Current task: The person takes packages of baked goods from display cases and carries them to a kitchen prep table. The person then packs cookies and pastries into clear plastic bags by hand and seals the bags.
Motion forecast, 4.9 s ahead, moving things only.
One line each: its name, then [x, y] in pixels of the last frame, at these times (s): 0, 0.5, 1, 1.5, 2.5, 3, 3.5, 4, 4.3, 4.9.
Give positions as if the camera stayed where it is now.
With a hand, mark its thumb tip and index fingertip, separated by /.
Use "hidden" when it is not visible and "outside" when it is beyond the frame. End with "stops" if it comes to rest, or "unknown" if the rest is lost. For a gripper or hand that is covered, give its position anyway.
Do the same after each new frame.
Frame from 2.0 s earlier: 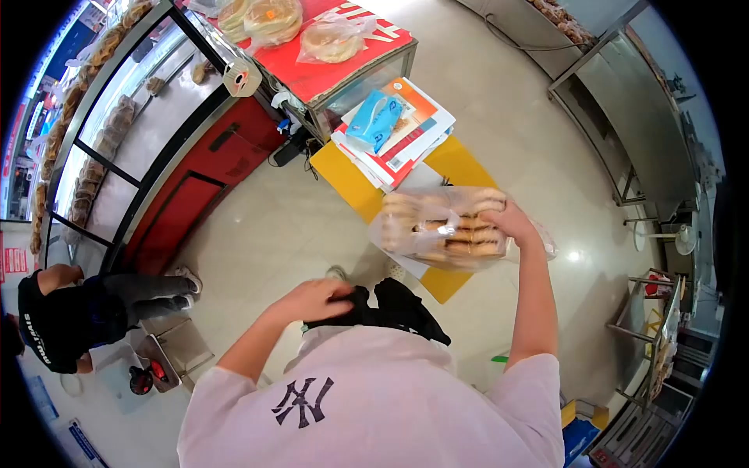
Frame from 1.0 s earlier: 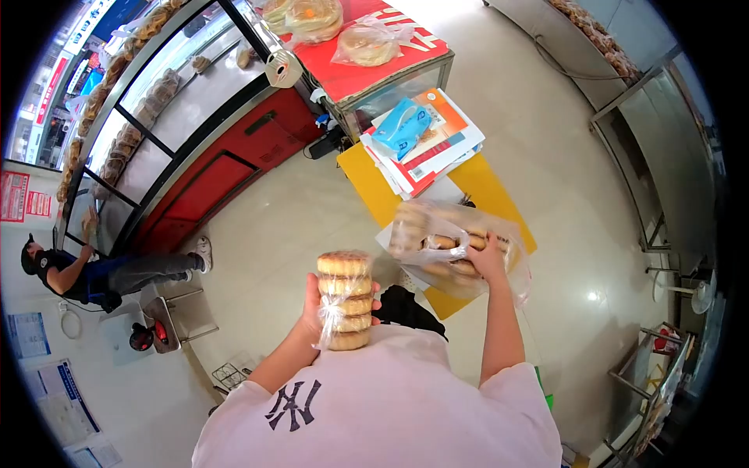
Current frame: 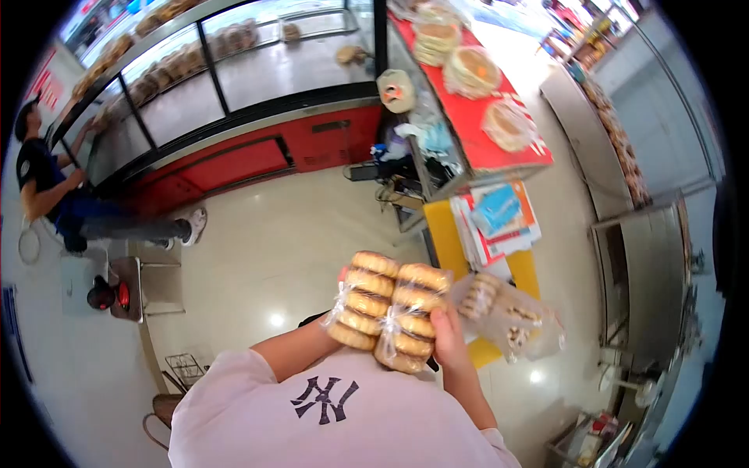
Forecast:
black-framed sliding glass door: [293, 56] [293, 56] [290, 53] [254, 73] [246, 75] stops
wrapped stack of round pastries: [363, 301] [242, 150] [237, 19] [212, 25] [224, 38] [257, 71] [269, 84] stops
wrapped stack of round pastries: [413, 317] [310, 249] [278, 147] [243, 127] [314, 77] [333, 34] [295, 8] stops
left hand: [363, 268]/[371, 272] [271, 234]/[284, 233] [255, 135]/[270, 134] [228, 116]/[245, 115] [262, 74]/[284, 71] [278, 81]/[296, 76] [287, 86]/[302, 93] stops
right hand: [432, 310]/[424, 285] [354, 125]/[354, 116] [363, 33]/[380, 33] [315, 50]/[330, 43] [289, 58]/[289, 70] [313, 18]/[317, 19] [279, 7]/[285, 1] [279, 15]/[284, 4] [276, 13]/[281, 12] [276, 15]/[280, 12]

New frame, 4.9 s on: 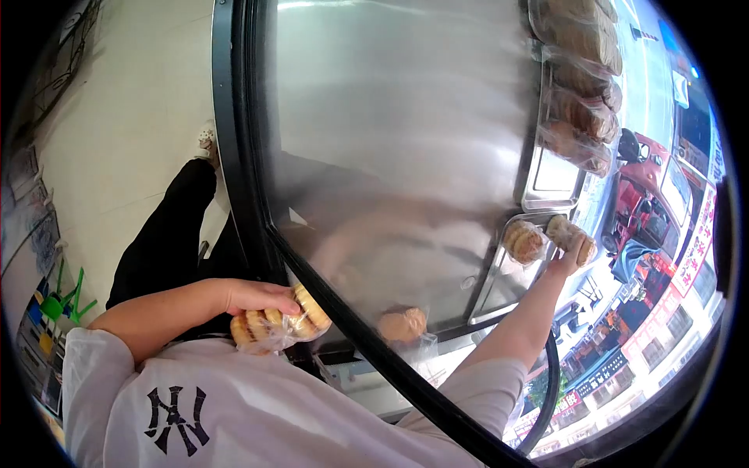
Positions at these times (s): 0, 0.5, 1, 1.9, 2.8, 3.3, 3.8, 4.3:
wrapped stack of round pastries: [279, 319] [281, 320] [321, 332] [562, 277] [559, 270] [555, 268] stops
left hand: [297, 312]/[304, 307] [306, 312]/[309, 309] [351, 354]/[362, 329] [297, 299]/[309, 286] [289, 312]/[303, 298] [161, 365]/[177, 359] [110, 431]/[119, 430] [108, 421]/[112, 422]
right hand: [579, 236]/[582, 239] [573, 237]/[572, 241] [413, 304]/[415, 278] [574, 269]/[579, 285] [563, 285]/[566, 303] [198, 409]/[216, 416] [110, 467]/[113, 467] [130, 396]/[142, 405]

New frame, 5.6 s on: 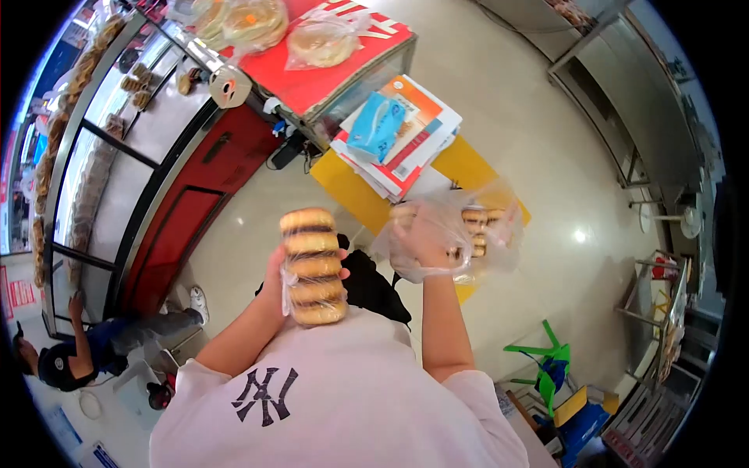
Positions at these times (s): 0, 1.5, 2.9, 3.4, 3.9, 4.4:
wrapped stack of round pastries: [312, 267] [134, 254] [116, 203] [123, 179] [143, 123] [159, 48]
wrapped stack of round pastries: [410, 232] [135, 132] hidden [104, 110] [104, 110] hidden
left hand: [278, 241]/[331, 237] [121, 254]/[144, 238] [106, 218]/[121, 202] [120, 169]/[130, 168] [129, 153]/[129, 157] [167, 220]/[172, 229]
right hand: [399, 224]/[410, 210] [151, 121]/[162, 88] [140, 66]/[144, 60] [111, 168]/[118, 165] [136, 117]/[138, 110] [154, 51]/[158, 41]

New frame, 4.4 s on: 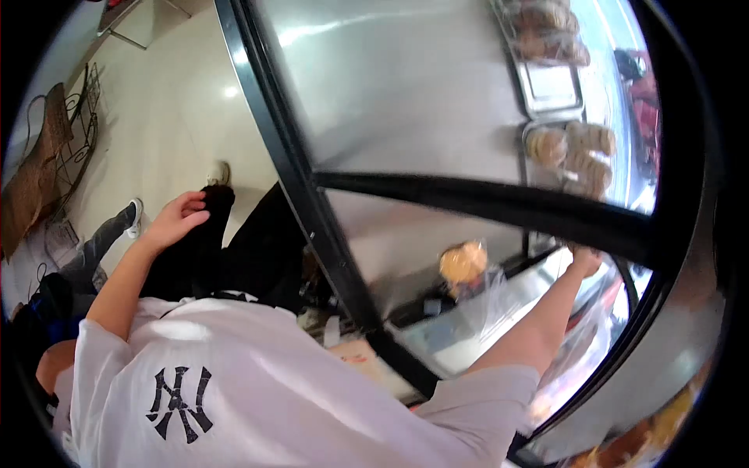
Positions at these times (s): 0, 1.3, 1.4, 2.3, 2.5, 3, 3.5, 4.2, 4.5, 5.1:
large clear plastic bag: hidden hidden outside [196, 452] [199, 441] [201, 430] [202, 416] stops
wrapped stack of round pastries: hidden hidden hidden hidden [194, 430] [194, 430] [196, 431] [178, 440] [166, 442] [139, 413]
wrapped stack of round pastries: hidden hidden hidden hidden hidden hidden hidden [196, 406] [195, 400] outside
left hand: [205, 216]/[203, 195] [173, 196]/[192, 174] [171, 228]/[193, 210] [160, 432]/[166, 435] [175, 433]/[189, 431] [182, 428]/[190, 425] [192, 432]/[200, 424] [190, 443]/[184, 436] [182, 450]/[180, 436] [149, 422]/[161, 414]
right hand: [584, 234]/[590, 247] [267, 327]/[296, 319] [208, 368]/[226, 363] [202, 420]/[205, 419] [200, 418]/[201, 417] [203, 418]/[205, 416] [204, 405]/[208, 401] [205, 418]/[210, 417] [206, 413]/[214, 410] outside

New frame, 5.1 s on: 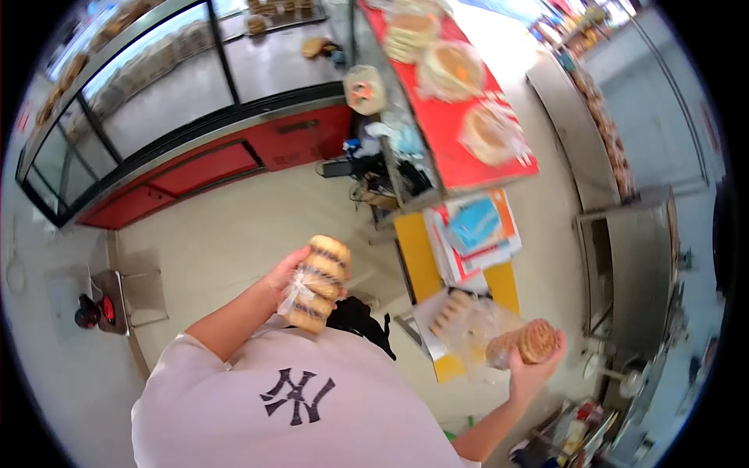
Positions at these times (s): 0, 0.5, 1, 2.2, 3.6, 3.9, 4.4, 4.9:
wrapped stack of round pastries: [316, 283] [188, 226] [183, 163] [183, 178] [270, 8] [271, 6] [271, 5] hidden
wrapped stack of round pastries: [523, 345] [347, 118] [286, 7] [249, 10] [250, 10] [250, 10] [250, 10] hidden
left hand: [307, 243]/[342, 261] [169, 214]/[201, 208] [166, 181]/[188, 167] [165, 197]/[188, 191] [213, 142]/[218, 148] [208, 127]/[211, 134] [213, 129]/[212, 136] [205, 140]/[207, 139]
right hand: [514, 346]/[554, 328] [327, 104]/[358, 82] [272, 11]/outside [234, 15]/outside [258, 8]/outside [257, 8]/outside [256, 7]/outside [243, 40]/[248, 34]

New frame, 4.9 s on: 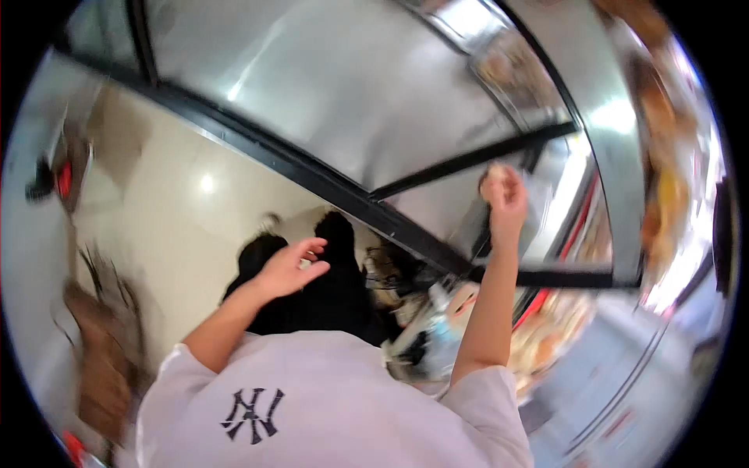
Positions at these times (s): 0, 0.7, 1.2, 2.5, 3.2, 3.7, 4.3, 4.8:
large clear plastic bag: hidden outside [371, 429] [386, 459] [386, 454] [386, 454] hidden hidden
wrapped stack of round pastries: hidden [372, 425] [372, 425] [360, 423] [367, 421] [360, 437] [310, 387] [302, 318]
wrapped stack of round pastries: hidden hidden hidden [386, 450] outside outside [355, 439] [538, 163]
left hand: [322, 269]/[322, 244] [350, 411]/[355, 401] outside [373, 439]/[370, 436] [378, 438]/[375, 434] [369, 460]/[382, 451] [299, 398]/[340, 399] [286, 321]/[346, 303]
right hand: [495, 181]/[507, 170] outside [371, 422]/[374, 420] [391, 450]/[392, 440] outside outside/[407, 464] [376, 438]/[378, 407] [541, 158]/[559, 157]

